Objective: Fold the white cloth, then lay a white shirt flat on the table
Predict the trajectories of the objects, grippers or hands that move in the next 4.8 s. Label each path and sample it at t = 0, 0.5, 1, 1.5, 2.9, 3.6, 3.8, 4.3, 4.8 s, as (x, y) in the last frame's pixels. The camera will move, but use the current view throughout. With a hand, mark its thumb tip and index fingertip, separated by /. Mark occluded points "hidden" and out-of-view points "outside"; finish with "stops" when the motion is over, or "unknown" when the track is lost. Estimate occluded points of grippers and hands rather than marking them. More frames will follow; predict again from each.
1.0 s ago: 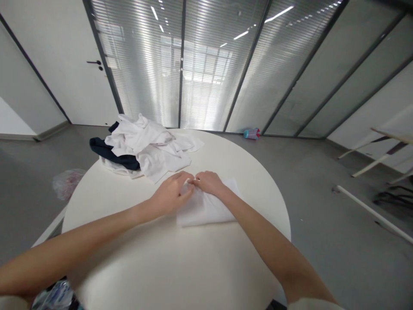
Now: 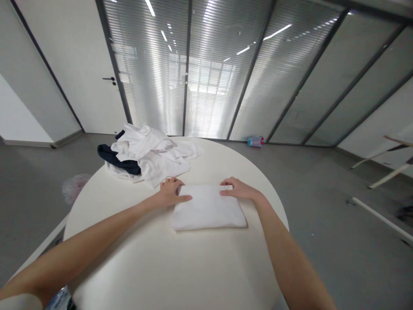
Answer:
folded white cloth: (208, 207) (203, 190) (205, 191) (207, 191) (200, 192) stops
left hand: (190, 198)/(184, 188) (186, 213)/(186, 207) (210, 200)/(210, 180) (210, 198)/(209, 180) (198, 197)/(197, 178) (194, 196)/(193, 178) (194, 195)/(193, 178) (198, 201)/(197, 180) (198, 201)/(198, 180)
right hand: (219, 194)/(220, 187) (229, 207)/(228, 205) (210, 182)/(209, 174) (227, 197)/(219, 181) (200, 180)/(200, 172) (204, 180)/(205, 172) (210, 178)/(212, 171) (198, 183)/(196, 174) unknown

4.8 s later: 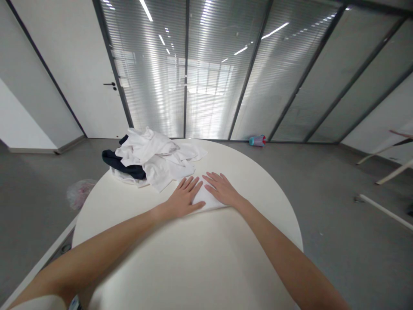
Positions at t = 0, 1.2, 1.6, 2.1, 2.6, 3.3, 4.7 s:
folded white cloth: (205, 195) (204, 196) (203, 196) (206, 196) (257, 194) (254, 171) (255, 170)
white button-up shirt: (161, 157) (161, 157) (161, 157) (161, 157) (161, 157) (161, 157) (157, 149)
left hand: (204, 204)/(204, 183) (200, 202)/(199, 182) (201, 207)/(199, 186) (196, 202)/(199, 188) (197, 204)/(199, 199) (196, 208)/(200, 202) (139, 100)/(140, 107)

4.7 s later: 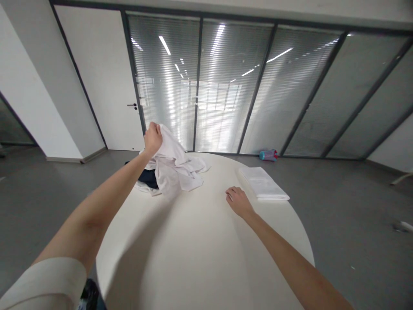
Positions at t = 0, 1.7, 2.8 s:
white button-up shirt: (172, 162) (173, 233) (197, 275)
left hand: (160, 122)/(160, 127) (112, 170)/(106, 168) outside
right hand: (229, 194)/(226, 195) (246, 297)/(251, 305) (234, 242)/(223, 225)

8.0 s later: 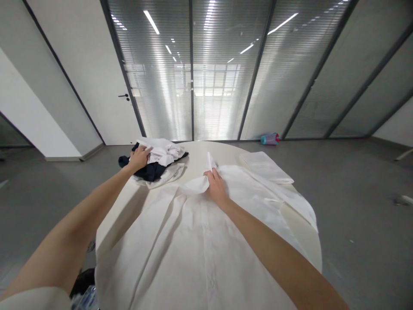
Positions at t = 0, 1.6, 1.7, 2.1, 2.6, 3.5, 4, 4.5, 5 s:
folded white cloth: (267, 167) (267, 167) (267, 167) (267, 167) (267, 167) (267, 167) (267, 167) (266, 165) (235, 153)
white button-up shirt: (206, 237) (205, 243) (203, 241) (198, 237) (216, 240) (214, 232) (211, 233) (212, 227) (213, 225)
left hand: (149, 153)/(150, 146) (144, 201)/(144, 193) (139, 191)/(138, 188) (144, 174)/(140, 174) (204, 191)/(203, 177) (206, 173)/(207, 168) (246, 174)/(250, 168) (281, 179)/(274, 176) (246, 164)/(243, 159)
right hand: (206, 183)/(202, 177) (211, 186)/(213, 175) (210, 186)/(214, 175) unknown

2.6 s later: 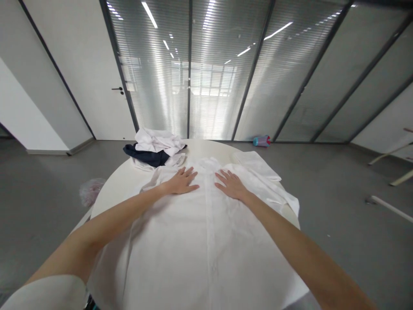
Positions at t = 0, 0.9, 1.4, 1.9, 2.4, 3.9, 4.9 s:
folded white cloth: (257, 165) (257, 165) (257, 165) (255, 164) (227, 152) stops
white button-up shirt: (208, 232) (206, 225) (203, 227) (204, 221) (205, 219) (206, 224) (206, 228)
left hand: (198, 187)/(197, 173) (200, 169)/(202, 165) (238, 171)/(243, 165) (270, 176)/(264, 174) (239, 162)/(236, 157) (223, 175)/(218, 165) (252, 193)/(248, 187)
right hand: (215, 182)/(216, 174) (211, 164)/(210, 159) (298, 212)/(299, 210) (284, 178)/(281, 175) (263, 185)/(263, 183) (296, 175)/(296, 182) (300, 207)/(293, 200)

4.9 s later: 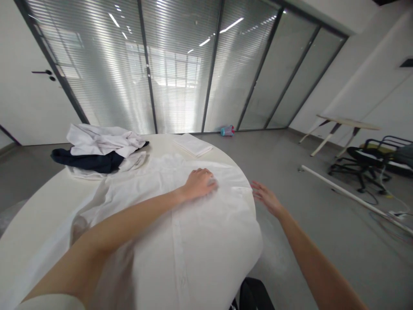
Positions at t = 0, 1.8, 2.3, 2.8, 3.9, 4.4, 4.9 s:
white button-up shirt: (176, 226) (168, 220) (170, 231) (173, 236) (173, 233) (176, 230) (176, 229)
left hand: (214, 183)/(212, 177) (242, 210)/(243, 207) (245, 212)/(249, 208) (125, 192)/(124, 187) unknown

